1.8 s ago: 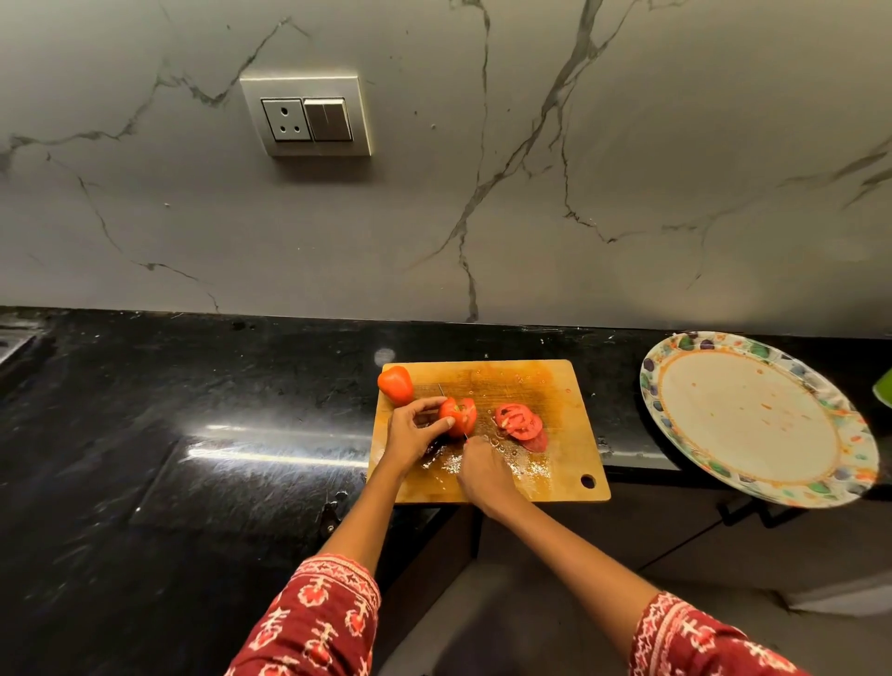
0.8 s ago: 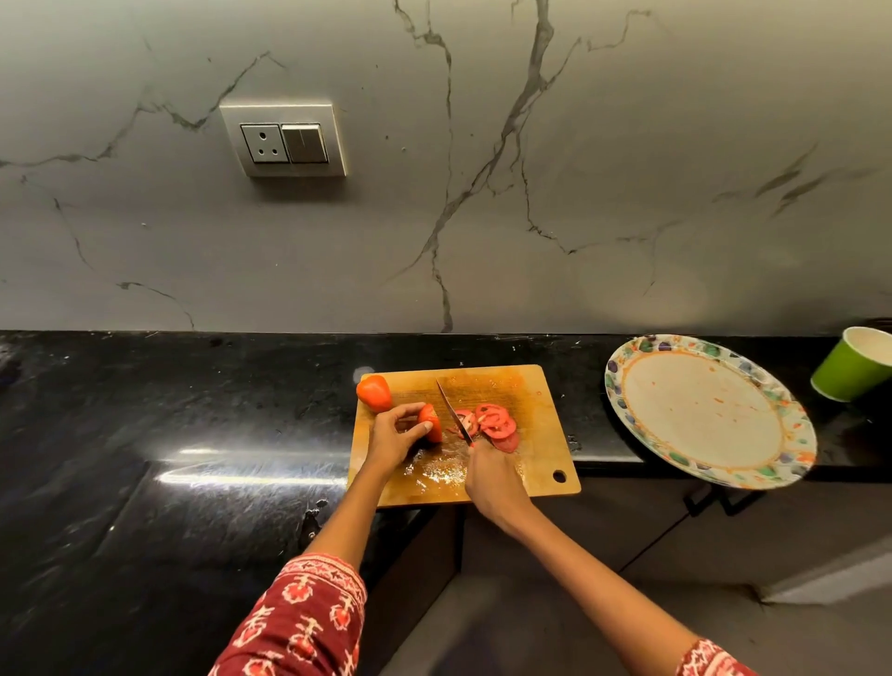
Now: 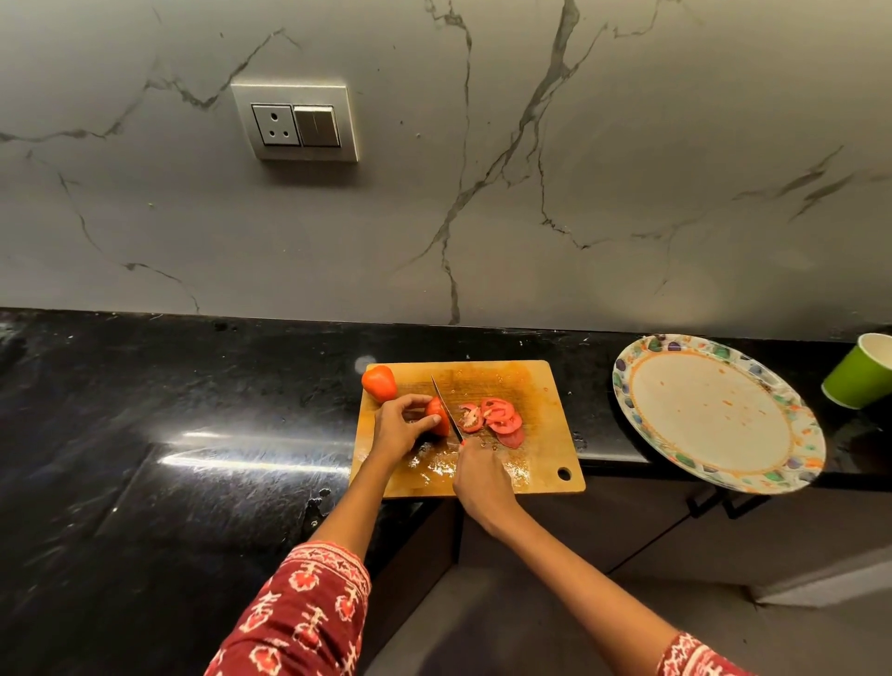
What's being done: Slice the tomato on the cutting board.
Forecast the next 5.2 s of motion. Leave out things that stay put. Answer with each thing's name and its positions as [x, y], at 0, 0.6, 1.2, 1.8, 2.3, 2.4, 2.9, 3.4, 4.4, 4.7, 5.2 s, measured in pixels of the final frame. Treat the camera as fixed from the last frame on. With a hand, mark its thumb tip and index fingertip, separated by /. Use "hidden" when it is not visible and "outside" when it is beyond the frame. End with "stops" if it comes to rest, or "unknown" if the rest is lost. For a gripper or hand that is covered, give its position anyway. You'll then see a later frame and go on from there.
small kitchen knife: [454, 426] [449, 415] [447, 413] [444, 414] [445, 420] [444, 420] [460, 455] [466, 425] [444, 410] stops
right hand: [470, 454]/[467, 447] [460, 438]/[460, 435] [457, 438]/[456, 435] [451, 439]/[451, 435] [453, 439]/[454, 437] [453, 440]/[453, 437] [478, 477]/[473, 468] [478, 447]/[478, 451] [454, 433]/[455, 430] [458, 440]/[457, 440] [450, 440]/[452, 436]

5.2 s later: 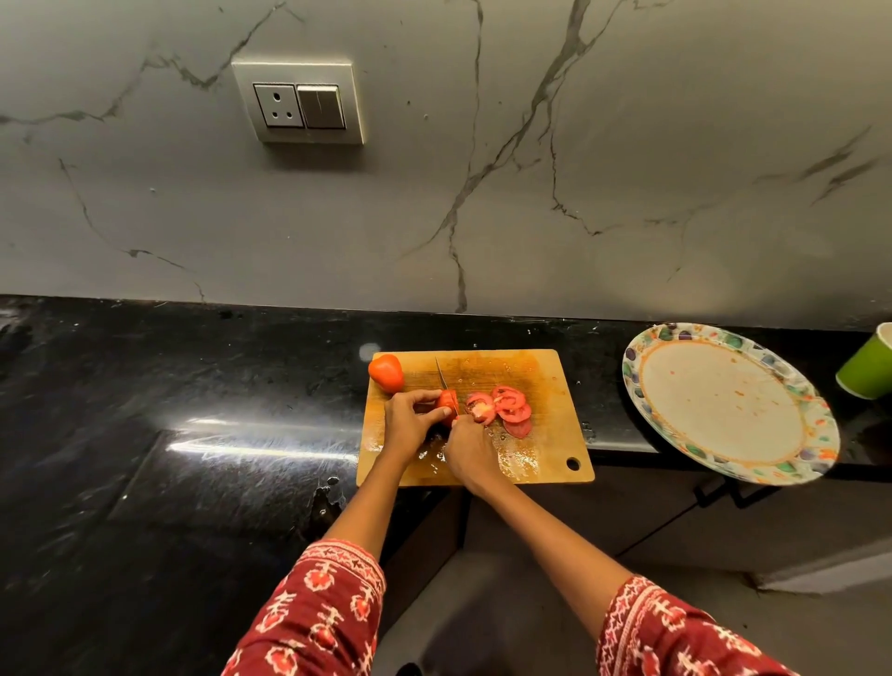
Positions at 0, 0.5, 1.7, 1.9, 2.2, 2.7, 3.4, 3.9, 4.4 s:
small kitchen knife: [450, 404] [449, 406] [468, 456] [468, 449] [468, 447] [472, 455] [496, 414] [515, 403] [515, 391]
red tomato: [446, 407] [444, 406] [438, 411] [441, 414] [445, 413] [441, 412] [446, 427] [456, 416] [460, 441]
left hand: [447, 411]/[439, 392] [445, 410]/[436, 391] [436, 412]/[431, 397] [442, 421]/[434, 404] [452, 431]/[447, 396] [454, 427]/[437, 399] [461, 444]/[439, 402] [472, 430]/[454, 401] [434, 401]/[415, 402]
right hand: [458, 429]/[459, 425] [453, 427]/[455, 425] [488, 485]/[484, 474] [486, 481]/[481, 472] [487, 477]/[482, 470] [498, 488]/[492, 479] [508, 441]/[511, 444] [521, 427]/[519, 437] [521, 417]/[519, 422]

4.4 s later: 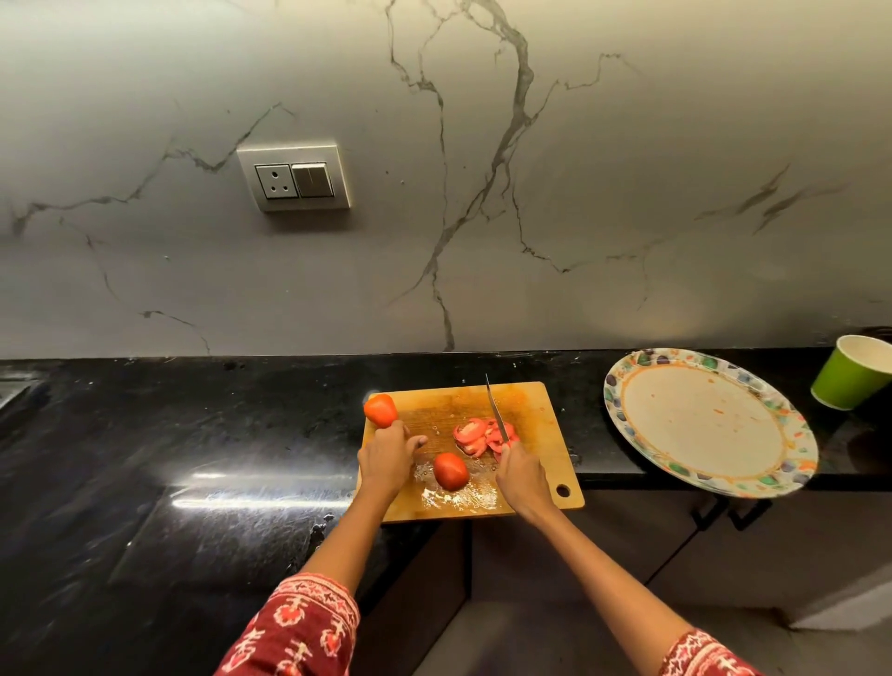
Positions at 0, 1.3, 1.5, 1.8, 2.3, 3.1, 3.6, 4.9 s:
small kitchen knife: [499, 420] [465, 429] [468, 429] [464, 442] [457, 456] stops
red tomato: [450, 471] [447, 454] [449, 451] [442, 444] stops
left hand: [423, 433]/[406, 435] [462, 465]/[447, 432] [453, 463]/[448, 428] [451, 458]/[441, 429] [449, 458]/[441, 432] [448, 460]/[441, 435] [445, 463]/[435, 438] [442, 452]/[437, 431]
right hand: [506, 444]/[506, 450] [469, 449]/[458, 461] [471, 447]/[459, 456] [476, 465]/[469, 476] [471, 485]/[471, 475] stops

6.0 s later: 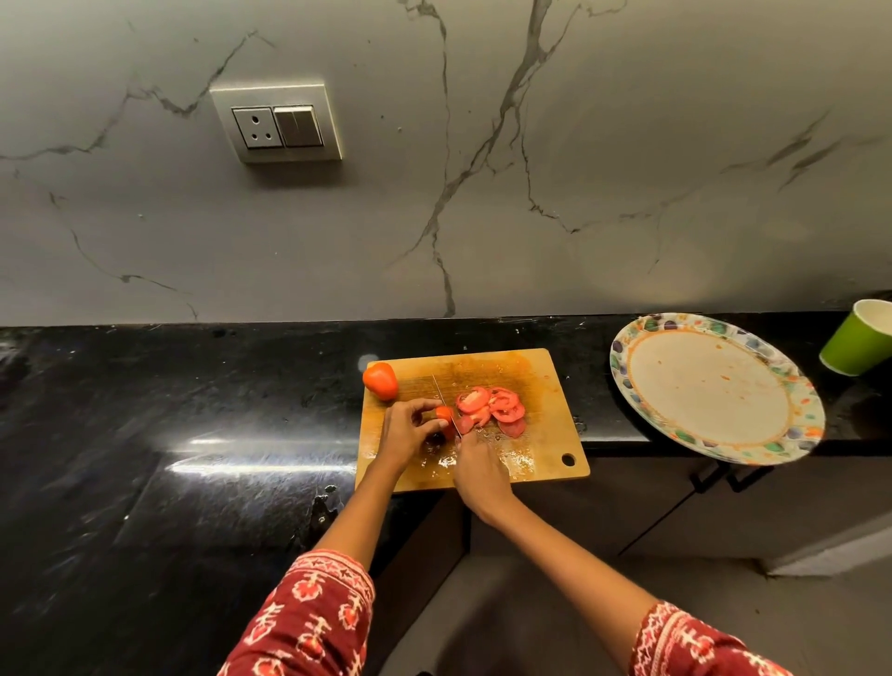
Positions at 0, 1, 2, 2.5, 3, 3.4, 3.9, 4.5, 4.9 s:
small kitchen knife: [453, 422] [472, 437] [460, 420] [456, 416] [455, 420] [461, 430] [474, 439] [471, 419] [469, 415]
left hand: [445, 422]/[441, 402] [450, 424]/[444, 399] [453, 422]/[448, 404] [453, 423]/[447, 404] [454, 419]/[445, 401] [453, 418]/[445, 402] [450, 428]/[436, 407] [452, 430]/[440, 396] [439, 436]/[419, 391]
right hand: [468, 449]/[467, 439] [494, 469]/[491, 464] [471, 450]/[472, 435] [468, 442]/[471, 433] [468, 446]/[469, 436] [475, 461]/[474, 453] [490, 465]/[490, 467] [479, 441]/[478, 441] [477, 438]/[475, 446]

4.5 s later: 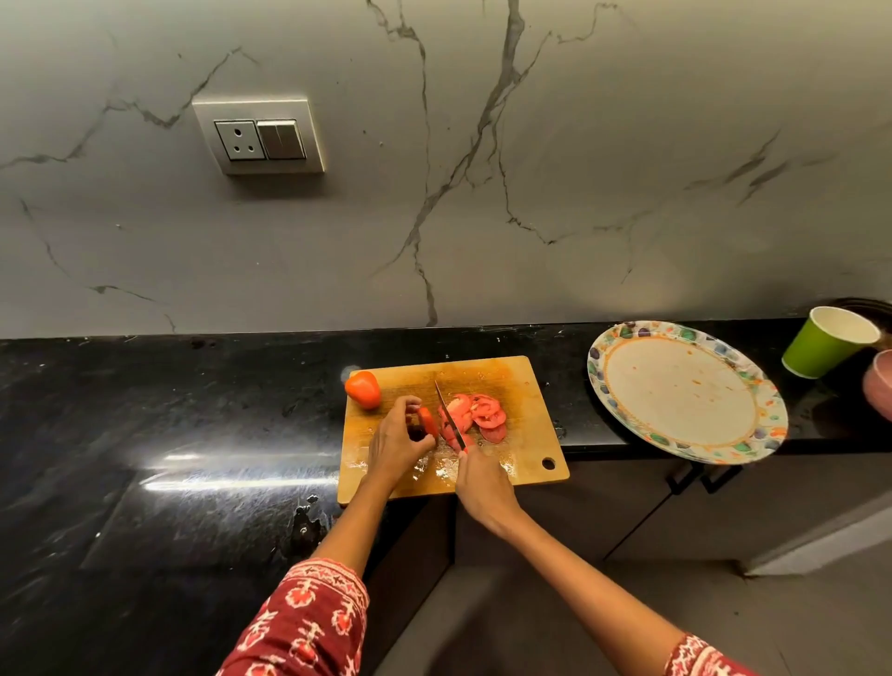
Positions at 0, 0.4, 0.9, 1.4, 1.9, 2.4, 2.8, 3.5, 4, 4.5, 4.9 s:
small kitchen knife: [453, 425] [451, 422] [438, 425] [435, 425] [427, 414] [430, 425] [420, 419] [422, 428] [432, 452] [442, 437] [448, 429]
red tomato: [424, 421] [412, 427] [420, 420] [419, 420] [419, 421] [416, 421] [413, 420] [414, 423] [411, 421] [402, 431] [394, 440]
left hand: [435, 437]/[422, 404] [422, 443]/[402, 399] [427, 432]/[418, 406] [423, 431]/[418, 409] [425, 433]/[420, 412] [422, 430]/[419, 410] [418, 430]/[414, 412] [422, 441]/[412, 413] [418, 435]/[413, 409] [407, 446]/[397, 415] [402, 454]/[384, 425]
right hand: [461, 447]/[461, 447] [459, 444]/[458, 452] [448, 448]/[446, 467] [445, 446]/[444, 464] [434, 432]/[435, 441] [437, 441]/[437, 452] [427, 438]/[429, 445] [431, 451]/[432, 453] [447, 474]/[448, 474] [456, 461]/[458, 470] [457, 450]/[455, 459]

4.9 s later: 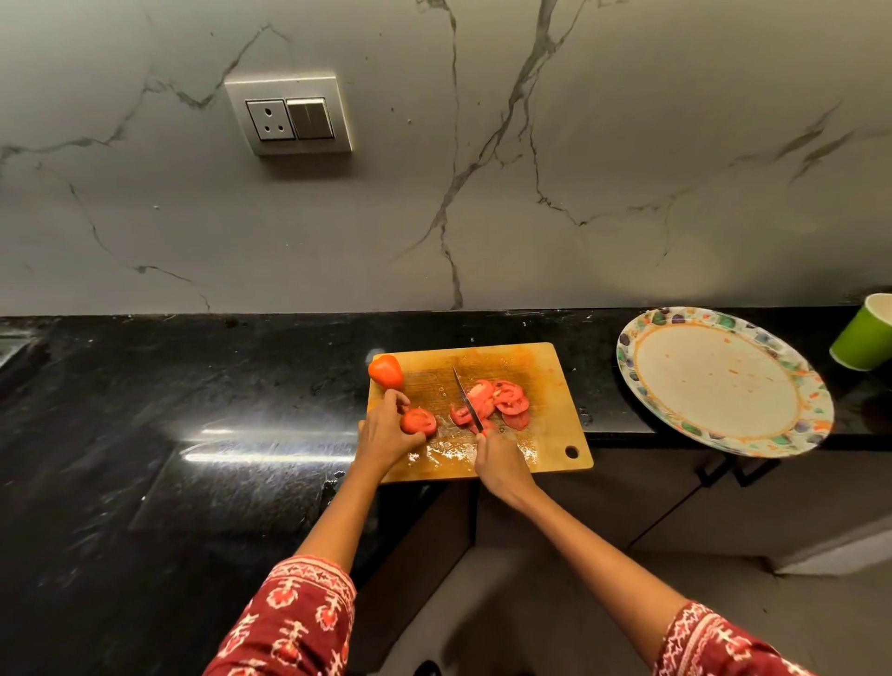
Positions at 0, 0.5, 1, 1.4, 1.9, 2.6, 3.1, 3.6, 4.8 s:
small kitchen knife: [471, 411] [474, 403] [476, 397] [470, 399] [470, 400] [456, 402] [452, 399] [449, 393] [441, 408]
red tomato: [418, 421] [424, 411] [419, 425] [418, 428] [444, 406] stops
left hand: [425, 435]/[409, 406] [439, 421]/[426, 398] [430, 415]/[411, 418] [414, 448]/[408, 416] [455, 416]/[440, 384] [445, 408]/[437, 383] [444, 410]/[435, 386] [445, 414]/[438, 392] [441, 417]/[435, 399]
right hand: [480, 432]/[478, 442] [483, 427]/[480, 444] [483, 422]/[480, 440] [476, 424]/[473, 442] [476, 424]/[469, 436] [466, 430]/[464, 443] [461, 426]/[461, 440] [456, 417]/[453, 431] [453, 434]/[453, 438]

